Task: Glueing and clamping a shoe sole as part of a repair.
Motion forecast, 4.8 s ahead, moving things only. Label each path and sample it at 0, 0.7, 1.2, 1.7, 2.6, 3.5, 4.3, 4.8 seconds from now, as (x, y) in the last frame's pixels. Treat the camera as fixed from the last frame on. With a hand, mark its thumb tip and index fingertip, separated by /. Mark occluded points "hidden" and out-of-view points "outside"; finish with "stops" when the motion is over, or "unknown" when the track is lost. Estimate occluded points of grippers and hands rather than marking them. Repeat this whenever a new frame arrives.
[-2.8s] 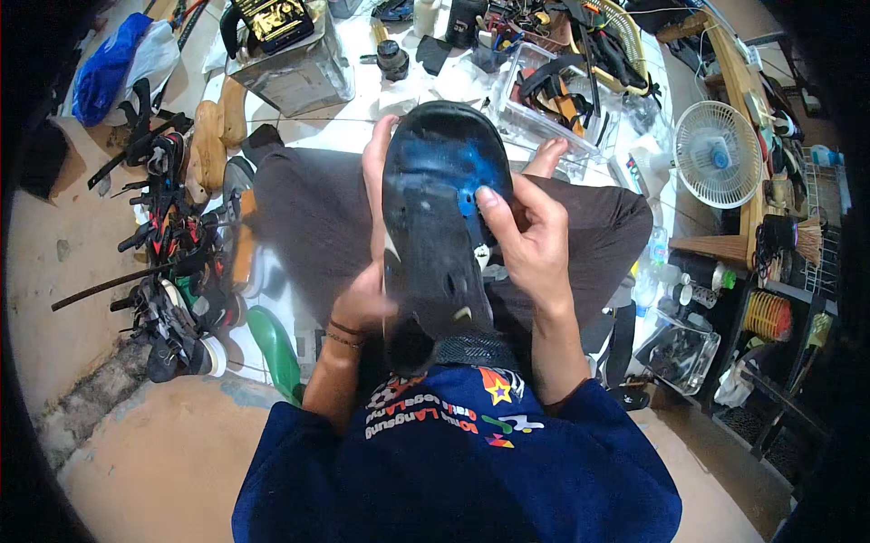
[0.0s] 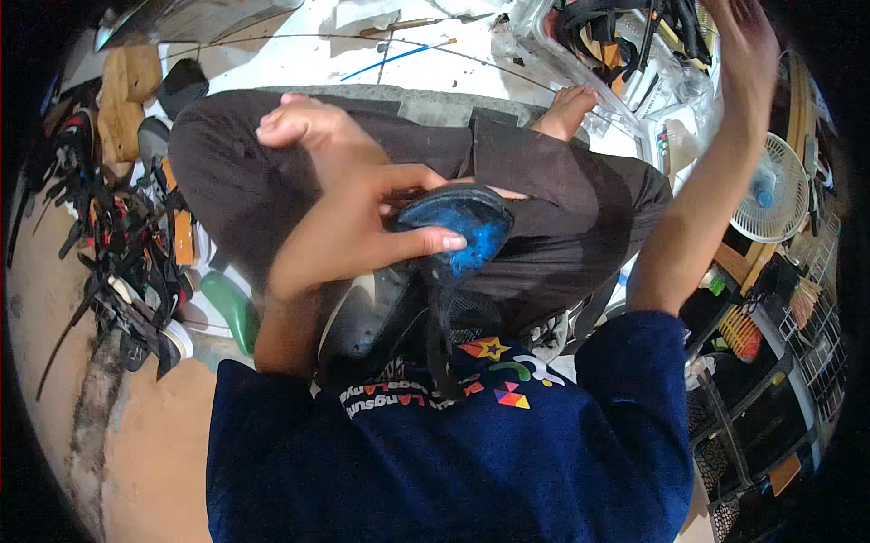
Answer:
black and blue shoe: (415, 278) (424, 344) (433, 347) (446, 365) (439, 369) (437, 374) (441, 358) (426, 353)
black binder clip: hidden (621, 234) (626, 230) (480, 350) (486, 350) (444, 362) (434, 339) (397, 329)
left hand: (449, 243)/(449, 199) (429, 337)/(440, 269) (414, 337)/(418, 303) (422, 346)/(425, 309) (429, 396)/(421, 342) (426, 382)/(421, 336) (401, 369)/(403, 332) (381, 346)/(376, 319)
right hand: (732, 18)/(728, 5) (606, 240)/(628, 218) (619, 239)/(638, 227) (479, 386)/(492, 386) (479, 377)/(501, 373) (453, 391)/(457, 379) (485, 348)/(494, 310) (464, 337)/(466, 322)

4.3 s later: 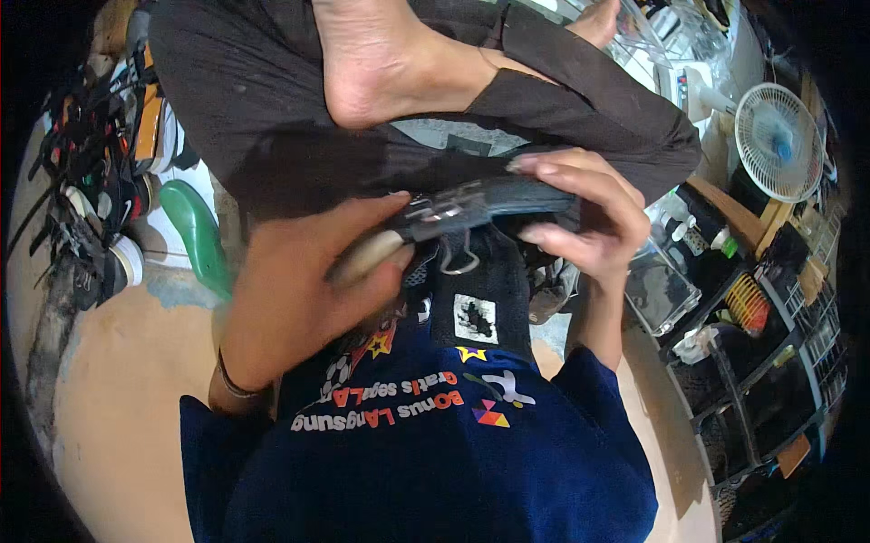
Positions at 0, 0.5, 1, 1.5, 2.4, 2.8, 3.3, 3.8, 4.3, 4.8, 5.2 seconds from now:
black and blue shoe: (455, 244) (434, 228) (418, 211) (412, 230) (426, 223) (427, 218) (433, 219) (437, 214) (424, 174) (405, 108) (404, 97)
black binder clip: (447, 214) (395, 184) (366, 157) (361, 158) (397, 157) (391, 157) (390, 161) (400, 152) (394, 125) (386, 86) (381, 59)
left hand: (393, 263)/(401, 204) (366, 228)/(363, 190) (358, 203)/(347, 205) (342, 185)/(348, 95) (375, 170)/(380, 118) (389, 191)/(374, 114) (398, 181)/(405, 121) (401, 173)/(412, 123) (407, 155)/(443, 83) (466, 73)/(454, 56) (514, 58)/(455, 57)
right hand: (516, 237)/(537, 172) (501, 193)/(511, 156) (484, 177)/(514, 137) (488, 192)/(529, 150) (493, 180)/(521, 151) (490, 171)/(523, 139) (485, 178)/(505, 140) (490, 174)/(509, 137) (474, 117)/(481, 95) unknown

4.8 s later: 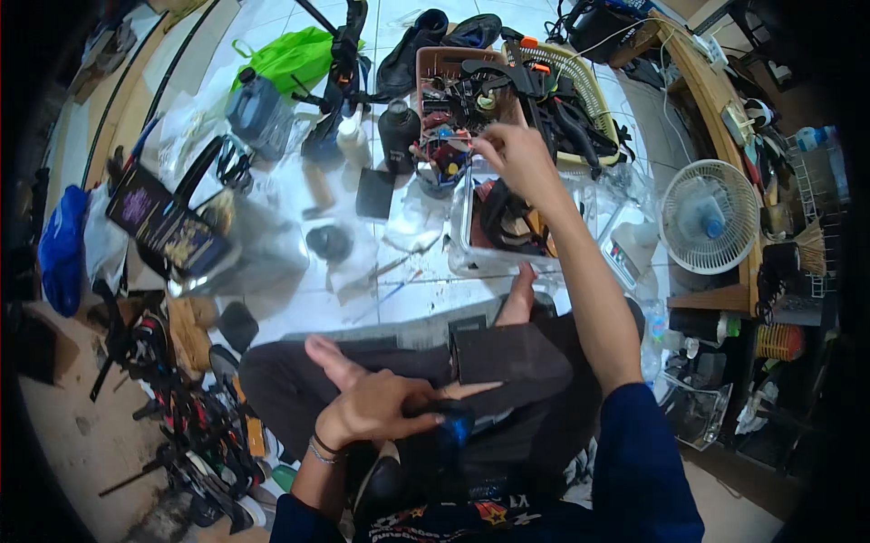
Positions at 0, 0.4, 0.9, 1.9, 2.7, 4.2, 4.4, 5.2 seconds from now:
black and blue shoe: (415, 448) (411, 444) (416, 446) (399, 438) (420, 461) (403, 459) (392, 470) (377, 497)
black binder clip: (399, 447) (392, 428) (396, 427) (391, 408) (408, 428) (375, 441) (354, 453) (328, 481)
black binder clip: hidden hidden (485, 113) hidden (459, 391) (402, 420) (382, 432) (351, 467)
left hand: (437, 420)/(431, 401) (455, 409)/(432, 401) (457, 403)/(432, 401) (365, 375)/(387, 365) (410, 445)/(399, 414) (382, 459)/(366, 428) (373, 471)/(347, 436) (350, 482)/(329, 456)
right hand: (475, 149)/(481, 146) (466, 118)/(467, 113) (488, 114)/(508, 112) (507, 175)/(500, 163) (469, 416)/(462, 365) (438, 438)/(425, 392) (425, 436)/(414, 408) (411, 462)/(398, 440)

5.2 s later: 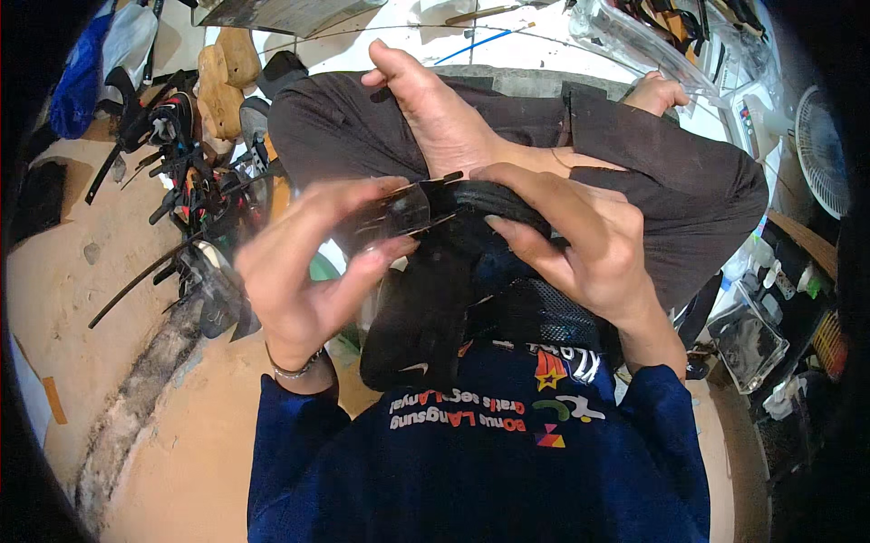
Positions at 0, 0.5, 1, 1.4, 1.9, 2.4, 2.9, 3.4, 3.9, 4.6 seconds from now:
black and blue shoe: (442, 265) (441, 268) (440, 273) (446, 300) (437, 170) (474, 80) (475, 86) (467, 87) stops
black binder clip: (405, 210) (415, 197) (403, 199) (403, 183) hidden hidden hidden hidden hidden hidden
left hand: (396, 239)/(372, 185) (406, 229)/(388, 165) (401, 233)/(373, 156) (417, 219)/(426, 125) (444, 91)/(431, 67) (455, 93)/(445, 81) (454, 104)/(450, 91) (445, 104)/(449, 93) (443, 107)/(448, 95) (450, 104)/(449, 93)
right hand: (499, 228)/(494, 176) (496, 220)/(493, 170) (489, 204)/(493, 169) (476, 184)/(475, 132) outside outside outside outside outside outside

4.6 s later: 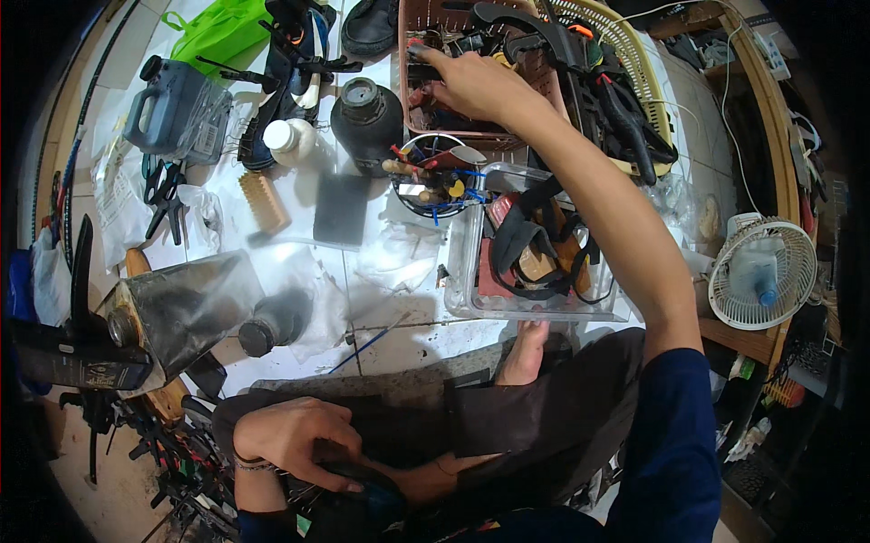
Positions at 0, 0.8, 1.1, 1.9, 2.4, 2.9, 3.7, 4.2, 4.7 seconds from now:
black and blue shoe: (360, 502) (354, 500) (356, 496) (360, 492) (357, 499) (357, 500) (365, 525) outside outside
black binder clip: hidden hidden hidden hidden hidden hidden hidden (316, 539) outside
small black binder clip: hidden hidden hidden hidden hidden hidden outside (378, 532) outside
left hand: (352, 487)/(349, 464) (352, 485)/(347, 460) (352, 483)/(350, 460) (350, 478)/(351, 454) (348, 486)/(346, 460) (348, 485)/(346, 460) (256, 460)/(319, 461) outside/(348, 511) outside/(346, 509)
right hand: (434, 86)/(429, 63) (495, 86)/(511, 81) (484, 28)/(494, 5) (474, 119)/(467, 97) (432, 69)/(429, 63) (438, 103)/(440, 84) (516, 539)/outside (393, 542)/(389, 537) outside

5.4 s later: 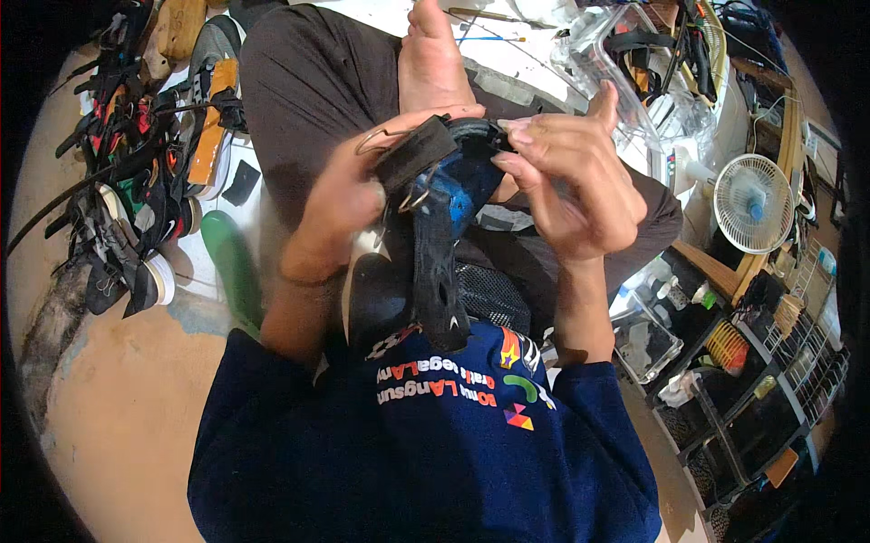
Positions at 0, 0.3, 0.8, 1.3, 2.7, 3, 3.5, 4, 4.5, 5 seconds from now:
black and blue shoe: (421, 231) (423, 224) (432, 237) (438, 215) (424, 176) (413, 166) (408, 178) (391, 169) (389, 153) (439, 145)
black binder clip: (390, 172) (392, 168) (409, 186) (392, 172) (365, 107) (348, 109) hidden hidden hidden (354, 124)
black binder clip: (426, 145) (431, 142) (455, 164) (439, 125) (388, 80) hidden hidden hidden hidden (347, 82)
small black binder clip: (500, 137) (499, 129) (530, 153) (636, 161) hidden hidden hidden hidden (584, 180) (589, 171)
left hand: (362, 153)/(459, 128) (385, 173)/(474, 122) (421, 258)/(480, 127) (388, 139)/(433, 105) (453, 45)/(432, 35) (457, 50)/(429, 25) (445, 53)/(444, 35) (426, 72)/(393, 34) (421, 46)/(385, 19) (420, 37)/(369, 22)
right hand: (501, 149)/(521, 143) (498, 140)/(520, 128) (502, 176)/(547, 148) (623, 167)/(663, 131) (497, 44)/(491, 19) (569, 77)/(556, 57) (571, 159)/(562, 128) (558, 176)/(568, 156) (576, 186)/(587, 164) (586, 181)/(596, 160)

